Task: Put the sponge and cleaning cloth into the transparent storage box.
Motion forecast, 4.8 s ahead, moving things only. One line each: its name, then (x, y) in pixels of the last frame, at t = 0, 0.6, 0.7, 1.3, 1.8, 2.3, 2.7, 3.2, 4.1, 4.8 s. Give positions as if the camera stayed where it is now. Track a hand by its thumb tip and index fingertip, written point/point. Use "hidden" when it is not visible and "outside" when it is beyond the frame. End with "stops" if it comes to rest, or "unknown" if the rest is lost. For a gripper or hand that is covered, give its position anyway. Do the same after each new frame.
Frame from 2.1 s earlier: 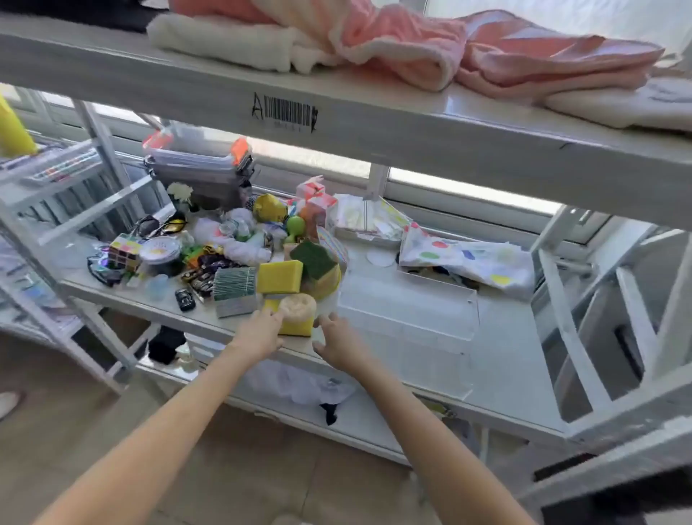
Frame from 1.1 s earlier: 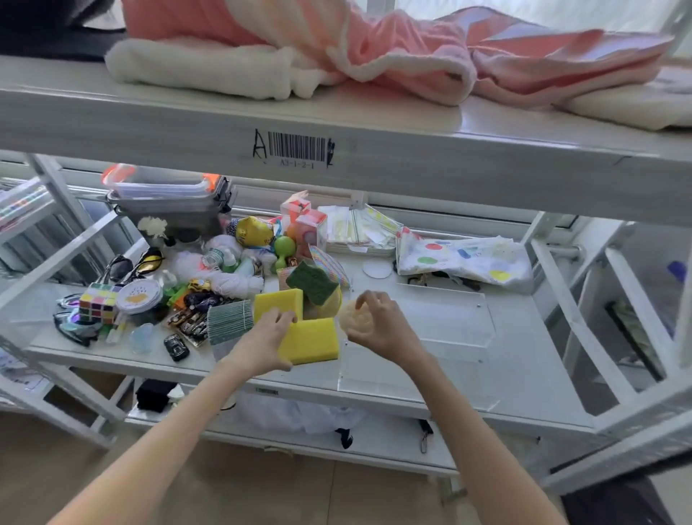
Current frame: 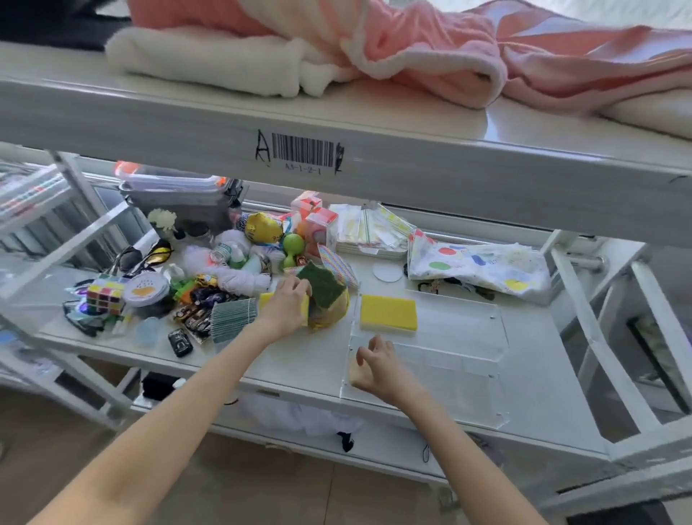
yellow rectangular sponge: (283, 308) (299, 300) (319, 293) (476, 323) (442, 319) stops
green and yellow wavy sponge: (322, 285) (322, 285) (322, 285) (322, 285) (322, 285) (319, 293) (279, 287) (267, 286) (371, 290) (451, 366)
rainbow striped cleaning pad: hidden hidden hidden (308, 304) (308, 304) (308, 304) (280, 318) (269, 321) (443, 301) (465, 322)
left hand: (299, 312)/(307, 292) (318, 320)/(322, 274) (341, 313)/(346, 266) (467, 336)/(477, 305) (351, 287)/(363, 274) (308, 304)/(322, 275) (276, 306)/(273, 275) (266, 303)/(263, 272) (362, 308)/(365, 269) (438, 386)/(451, 341)
right hand: (355, 377)/(363, 362) (375, 347)/(376, 337) (385, 346)/(386, 337) (463, 377)/(463, 370) (396, 342)/(395, 336) (333, 339)/(334, 334) (292, 328)/(304, 300) (269, 348)/(288, 310) (459, 333)/(456, 305) (479, 322)/(474, 313)

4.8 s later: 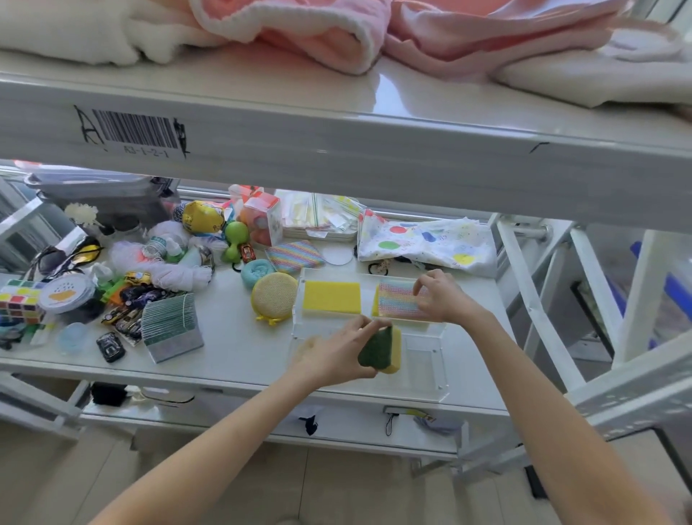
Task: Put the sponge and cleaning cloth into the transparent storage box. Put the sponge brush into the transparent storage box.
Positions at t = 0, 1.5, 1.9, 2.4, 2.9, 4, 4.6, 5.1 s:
green and yellow wavy sponge: (379, 349) (349, 360) stops
rainbow striped cleaning pad: (402, 302) (430, 302) stops
rainbow striped cleaning pad: (294, 255) (294, 255) (302, 253) (305, 253) (284, 240) (381, 281) (393, 290) (392, 291)
yellow-rimmed oval loofah pad: (275, 297) (276, 297) (254, 301) (251, 296) (258, 283) (367, 328) (424, 354) (399, 362)
left hand: (377, 368)/(389, 322) (278, 322)/(282, 272) (253, 323)/(261, 278) (251, 319)/(261, 270) (259, 307)/(269, 259) (364, 359)/(379, 296) (423, 382)/(438, 325) (384, 378)/(414, 339)
right hand: (419, 300)/(415, 292) (281, 269)/(282, 265) (272, 271)/(269, 251) (281, 264)/(274, 254) (294, 247)/(289, 231) (385, 294)/(384, 286) (458, 309)/(457, 303) (428, 301)/(429, 295)

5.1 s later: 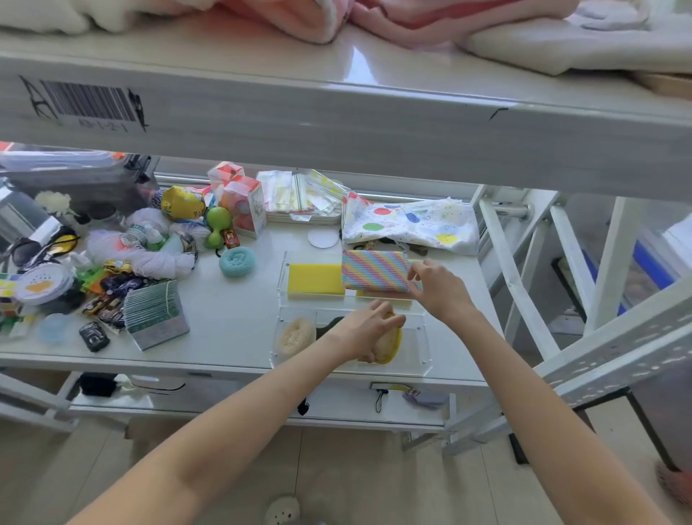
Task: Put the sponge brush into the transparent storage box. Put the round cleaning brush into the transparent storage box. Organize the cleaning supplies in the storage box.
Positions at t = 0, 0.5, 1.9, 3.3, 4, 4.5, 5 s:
rainbow striped cleaning pad: (407, 282) (407, 282) (407, 282) (407, 282) (407, 282) (404, 297) (408, 297)
teal round scrubber: (237, 261) (237, 261) (312, 258) (414, 343) stops
left hand: (369, 356)/(398, 317) (337, 295)/(335, 283) (318, 280)/(321, 239) (396, 305)/(395, 278) (373, 272)/(364, 249) (380, 278)/(373, 256) (371, 274)/(370, 255)
right hand: (410, 279)/(412, 273) (364, 263)/(365, 258) (341, 264)/(342, 260) (415, 275)/(412, 271) (392, 273)/(395, 255) (383, 292)/(382, 259) (392, 297)/(383, 251)

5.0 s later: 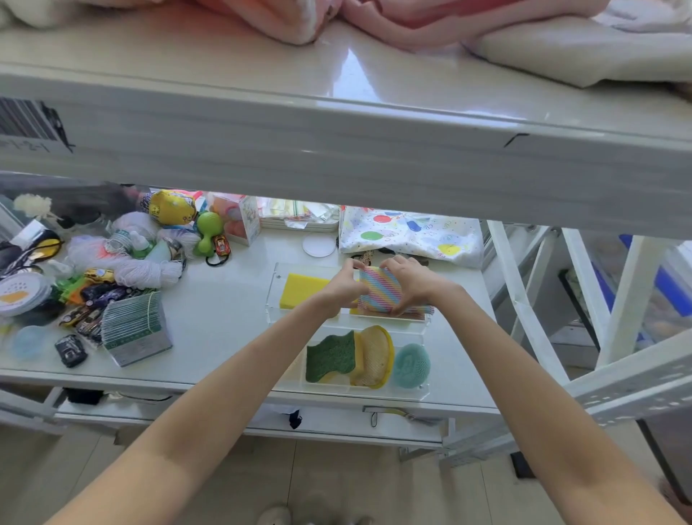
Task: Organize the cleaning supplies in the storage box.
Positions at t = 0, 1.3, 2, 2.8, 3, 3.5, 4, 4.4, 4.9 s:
yellow rectangular sponge: (361, 312) (380, 304) (380, 301) (315, 288) (314, 289) (307, 286) stops
rainbow striped cleaning pad: (407, 313) (436, 313) (445, 309) (395, 306) (390, 307) (375, 307) (379, 315) (379, 315) hidden
rainbow striped cleaning pad: (384, 289) (414, 285) (421, 281) (381, 283) (378, 285) (375, 287) (379, 295) (376, 296) (368, 299)
left hand: (366, 290)/(366, 269) (380, 288)/(383, 281) (369, 311)/(389, 281) (299, 297)/(325, 268) (296, 300)/(325, 273) (292, 301)/(317, 270) (292, 301)/(317, 271) (292, 300)/(317, 271) (310, 291)/(319, 270)
right hand: (388, 316)/(381, 265) (414, 316)/(410, 257) (422, 312)/(421, 255) (378, 315)/(367, 255) (377, 315)/(363, 257) (370, 321)/(357, 260) (373, 303)/(370, 271) (376, 303)/(367, 285) (343, 298)/(335, 297)

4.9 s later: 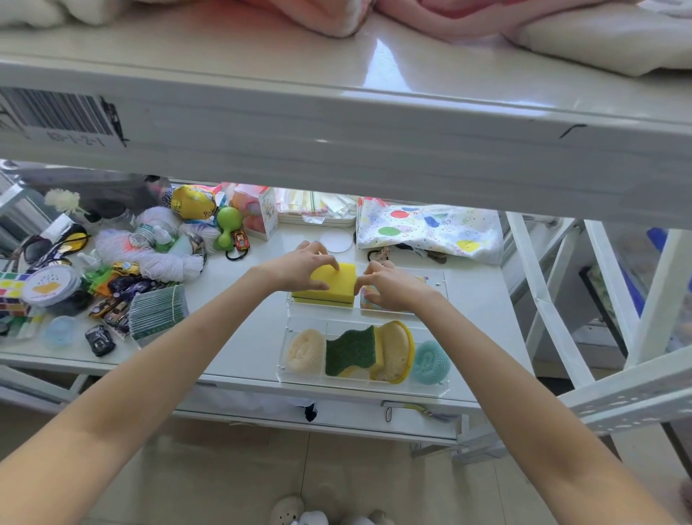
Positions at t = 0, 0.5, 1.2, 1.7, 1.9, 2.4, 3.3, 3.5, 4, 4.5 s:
rainbow striped cleaning pad: (387, 294) (402, 293) stops
yellow-rimmed oval loofah pad: (394, 351) (394, 351) (388, 364) (388, 359) (394, 352) stops
left hand: (330, 286)/(339, 265) (331, 287)/(337, 268) (304, 369)/(320, 331) (307, 365)/(320, 328) (330, 359)/(338, 324) (355, 363)/(360, 333) (349, 362)/(357, 331) (349, 363)/(357, 331) (354, 360)/(365, 328) (353, 359)/(365, 328)
right hand: (363, 293)/(354, 292) (366, 297)/(360, 295) (360, 361)/(350, 339) (368, 351)/(369, 333) (400, 352)/(398, 334) (415, 347)/(416, 327) (426, 378)/(425, 355) (420, 352)/(417, 335) (424, 344)/(411, 320) (396, 364)/(395, 337)

